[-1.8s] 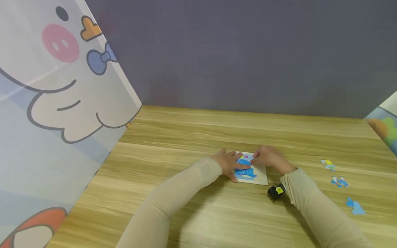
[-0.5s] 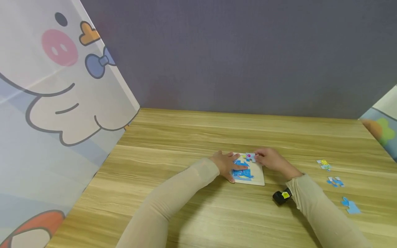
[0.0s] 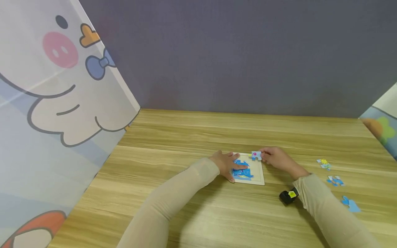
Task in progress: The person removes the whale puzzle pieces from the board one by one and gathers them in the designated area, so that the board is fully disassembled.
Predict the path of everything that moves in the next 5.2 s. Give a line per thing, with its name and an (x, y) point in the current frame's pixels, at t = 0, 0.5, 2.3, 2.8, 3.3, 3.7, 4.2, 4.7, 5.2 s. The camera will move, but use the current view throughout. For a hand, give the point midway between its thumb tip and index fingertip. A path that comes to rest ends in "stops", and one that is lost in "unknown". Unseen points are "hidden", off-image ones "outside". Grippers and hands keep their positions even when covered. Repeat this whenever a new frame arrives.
light blue puzzle piece with pink spot: (256, 156) (268, 156) hidden hidden (305, 166) stops
right hand: (262, 156) (274, 155) unknown

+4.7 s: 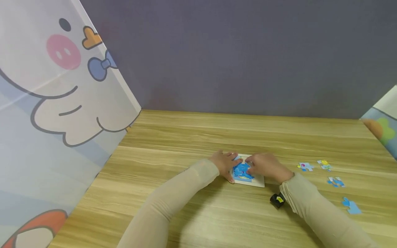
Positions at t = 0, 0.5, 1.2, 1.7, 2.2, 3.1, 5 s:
bright blue whale-body puzzle piece: (244, 168) (245, 168) (247, 168) (254, 167) (268, 169) (305, 175) (317, 181)
right hand: (248, 170) (248, 170) (251, 166) (259, 166) (272, 166) (307, 170) unknown

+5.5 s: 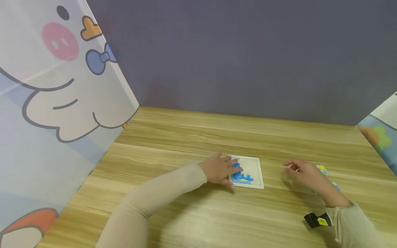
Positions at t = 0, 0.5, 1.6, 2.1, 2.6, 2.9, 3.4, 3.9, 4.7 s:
blue puzzle piece with pale belly stripe: (245, 179) (245, 179) (245, 179) (246, 179) (246, 180) (247, 180) (250, 182) (265, 185) (287, 192)
left hand: (239, 183) (238, 202) (238, 194) stops
right hand: (287, 171) (263, 174) (250, 180) (250, 180) (251, 183) (252, 183) (255, 181) (270, 184) (295, 193)

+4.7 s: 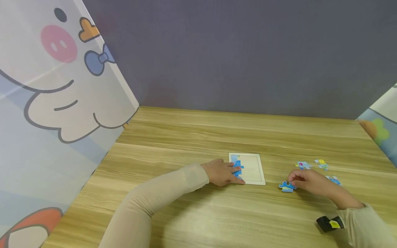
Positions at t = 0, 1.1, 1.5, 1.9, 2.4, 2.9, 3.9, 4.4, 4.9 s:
blue puzzle piece with pale belly stripe: (287, 187) (314, 198) (324, 202) (326, 203) (330, 204) stops
right hand: (295, 187) (323, 197) (332, 202) (334, 202) (316, 190) (281, 173) (245, 165) stops

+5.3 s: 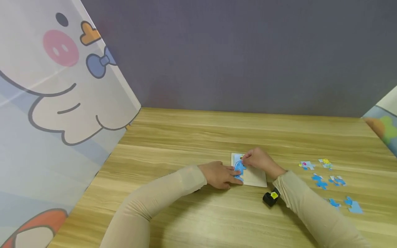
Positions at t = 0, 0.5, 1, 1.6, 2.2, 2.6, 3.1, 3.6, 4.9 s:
pale blue corner puzzle piece: (238, 158) (238, 158) (237, 158) (235, 157) (235, 157) (235, 156) (235, 156) (236, 157) (261, 160)
right hand: (244, 166) (244, 165) (241, 165) (240, 161) (238, 158) (239, 158) (239, 158) (238, 157) (265, 159)

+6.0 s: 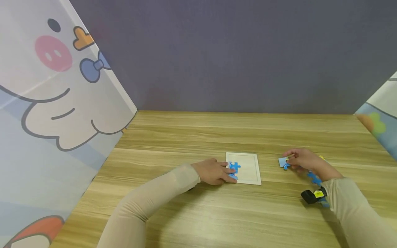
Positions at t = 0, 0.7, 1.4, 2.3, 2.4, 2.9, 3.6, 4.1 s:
left hand: (231, 186) (236, 178) (235, 167) (233, 167) unknown
right hand: (288, 161) (286, 154) (253, 163) (240, 170) (240, 169) (237, 170) (237, 168) (241, 165)

